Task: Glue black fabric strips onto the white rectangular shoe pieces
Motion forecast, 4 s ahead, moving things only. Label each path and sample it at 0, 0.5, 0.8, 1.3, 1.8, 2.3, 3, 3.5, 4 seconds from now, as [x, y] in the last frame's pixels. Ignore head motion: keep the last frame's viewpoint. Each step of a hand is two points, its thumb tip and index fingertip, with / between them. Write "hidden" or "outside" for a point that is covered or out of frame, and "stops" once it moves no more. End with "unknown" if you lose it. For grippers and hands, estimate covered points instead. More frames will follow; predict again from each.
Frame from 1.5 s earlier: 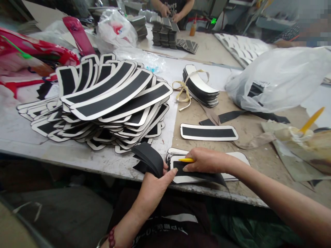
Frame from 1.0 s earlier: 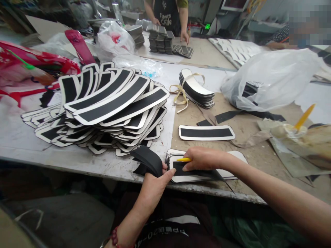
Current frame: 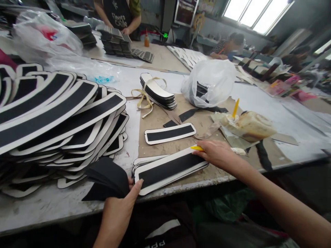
yellow-handled glue brush: [207, 149] [207, 148] [210, 147] [215, 147] [219, 149] [219, 152] [223, 171] [225, 171] [226, 182]
bundle of black fabric strips: [109, 179] [108, 178] [109, 179] [111, 179] [102, 188] [103, 189] [92, 194] [95, 199] [93, 196]
black fabric strip: [172, 169] [169, 168] [170, 168] [174, 166] [176, 167] [177, 167] [177, 174] [178, 174] [167, 178]
white rectangular shoe piece: [172, 169] [172, 169] [172, 169] [175, 166] [174, 169] [174, 170] [174, 178] [176, 177] [167, 180]
left hand: [142, 178]/[134, 183] [144, 177]/[134, 183] [144, 177]/[133, 181] [144, 178]/[135, 182] [137, 184]/[131, 186] [137, 185]/[132, 185] [119, 193]/[122, 183] [125, 195]/[120, 184] [126, 194]/[121, 183]
right hand: [194, 151]/[200, 152] [192, 151]/[199, 150] [193, 150]/[203, 149] [204, 144]/[203, 148] [205, 150]/[211, 148] [207, 152]/[213, 153] [203, 163]/[208, 156] [205, 161]/[207, 157] [204, 168]/[212, 171]

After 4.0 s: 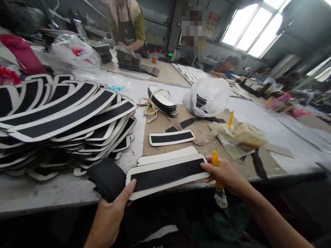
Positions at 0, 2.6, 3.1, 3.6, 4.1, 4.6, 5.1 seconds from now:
yellow-handled glue brush: [218, 176] [244, 119] [238, 125] [216, 150] [178, 168] [209, 162] [211, 167]
bundle of black fabric strips: [108, 179] hidden hidden [122, 166] [120, 170] stops
black fabric strip: [168, 174] [175, 137] stops
white rectangular shoe piece: [168, 174] [175, 137] stops
right hand: [201, 164]/[207, 168] [239, 118]/[238, 119] [235, 124]/[234, 124] [214, 150]/[211, 149] [181, 164]/[179, 164] [209, 161]/[208, 160] [210, 170]/[204, 163]

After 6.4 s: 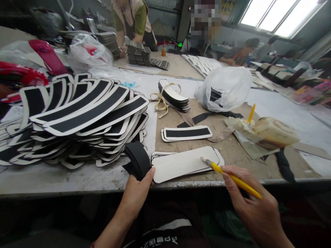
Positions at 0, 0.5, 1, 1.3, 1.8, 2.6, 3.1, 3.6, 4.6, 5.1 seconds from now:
yellow-handled glue brush: [229, 176] [186, 176] [173, 179] [196, 177] [177, 157] [171, 155] [193, 153] [213, 151] [221, 146] [235, 163]
bundle of black fabric strips: [138, 160] [131, 175] [134, 183] [136, 188] [130, 164] [135, 160] [136, 159] [134, 161] [132, 162] [128, 164]
black fabric strip: hidden hidden [160, 167] [189, 168] [182, 171] [178, 168] [181, 166] [179, 166] [180, 167] [187, 165]
left hand: [155, 167]/[153, 170] [154, 184]/[154, 198] [158, 195]/[162, 200] [155, 203]/[157, 207] [151, 171]/[148, 172] [156, 163]/[154, 167] [154, 164]/[151, 163] [154, 164]/[146, 161] [152, 166]/[144, 160] [148, 168]/[146, 162]
right hand: [224, 177]/[220, 170] [171, 181]/[174, 181] [156, 176]/[166, 184] [194, 150]/[198, 153] [169, 167]/[179, 168] [168, 162]/[174, 164] [191, 161]/[195, 161] [205, 152]/[209, 155] [213, 146]/[216, 150] [214, 155]/[225, 163]

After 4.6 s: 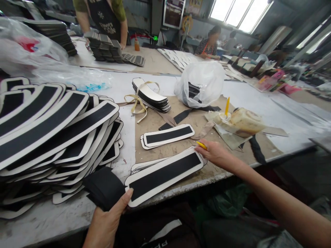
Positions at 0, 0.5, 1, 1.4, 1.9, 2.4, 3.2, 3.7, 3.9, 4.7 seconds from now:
yellow-handled glue brush: [204, 147] [217, 166] [220, 176] [218, 184] [217, 156] [218, 130] [179, 175] [208, 164] [211, 167] [171, 191]
bundle of black fabric strips: [104, 188] [94, 196] [86, 205] [89, 207] [100, 183] [104, 190] [112, 187] [106, 189] [105, 190] [104, 195]
white rectangular shoe piece: [165, 176] [170, 177] [171, 180] [171, 184] [172, 164] [168, 136] stops
black fabric strip: [165, 176] [172, 174] [173, 176] [172, 181] [172, 163] [168, 136] stops
left hand: [131, 187]/[122, 179] [121, 195]/[121, 184] [118, 204]/[115, 191] [120, 209]/[122, 194] [126, 180]/[129, 180] [137, 186]/[131, 190] [133, 193]/[133, 195] stops
right hand: [195, 148]/[199, 151] [196, 161]/[208, 166] [199, 169]/[210, 174] [205, 169]/[207, 174] [202, 148]/[209, 155] [207, 122]/[207, 129] [175, 170]/[179, 170] [204, 163]/[204, 162] [206, 166]/[204, 163] [168, 190]/[166, 190]

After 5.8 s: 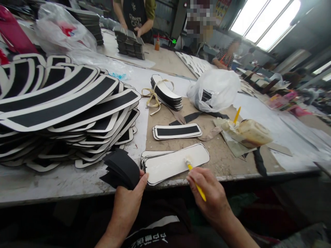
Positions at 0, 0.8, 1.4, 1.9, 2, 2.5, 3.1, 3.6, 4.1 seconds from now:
yellow-handled glue brush: [196, 179] [222, 187] [168, 184] [222, 167] [203, 162] [165, 158] [162, 159] [164, 159] [205, 150]
bundle of black fabric strips: [122, 169] [111, 179] [126, 191] [121, 197] [115, 189] [125, 170] [131, 163] stops
black fabric strip: hidden hidden [149, 182] [219, 182] [196, 173] [173, 168] [172, 167] [172, 169] [178, 163]
left hand: [149, 172]/[145, 173] [139, 175]/[140, 182] [152, 207]/[157, 205] [143, 203]/[143, 203] [141, 193]/[140, 195] [148, 176]/[145, 176] [151, 168]/[148, 172] [150, 167]/[146, 166] [151, 168]/[145, 171]
right hand: [194, 180]/[189, 176] [210, 180]/[201, 182] [150, 183]/[160, 190] [200, 160]/[205, 163] [189, 168]/[198, 172] [159, 168]/[168, 167] [158, 167]/[165, 168] [164, 167]/[168, 165] [199, 151]/[202, 152]

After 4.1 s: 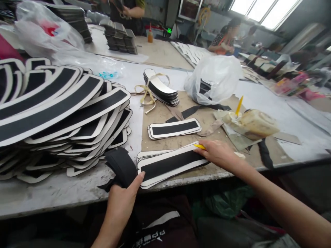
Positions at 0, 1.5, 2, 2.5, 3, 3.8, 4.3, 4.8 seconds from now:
yellow-handled glue brush: [203, 147] [220, 142] [213, 154] [218, 156] [226, 172] [218, 174] [216, 177] [217, 180]
bundle of black fabric strips: [121, 167] [114, 171] [116, 171] [119, 176] [104, 182] [96, 185] [93, 184] [98, 181]
white rectangular shoe piece: [174, 164] [174, 164] [174, 168] [172, 172] [173, 173] [166, 179] [163, 183] [169, 182]
black fabric strip: [174, 164] [170, 165] [174, 167] [173, 170] [175, 170] [170, 174] [168, 178] [172, 177]
left hand: [145, 172]/[140, 174] [140, 174]/[134, 174] [138, 177]/[135, 175] [141, 181]/[138, 187] [135, 179]/[128, 174] [122, 185]/[122, 179] [116, 186]/[116, 176] [121, 185]/[121, 173]
right hand: [197, 149]/[201, 149] [211, 140]/[214, 147] [204, 153]/[208, 156] [209, 155]/[207, 151] [209, 157]/[214, 163] [200, 159]/[211, 170] [199, 165]/[211, 176] [203, 161]/[205, 166]

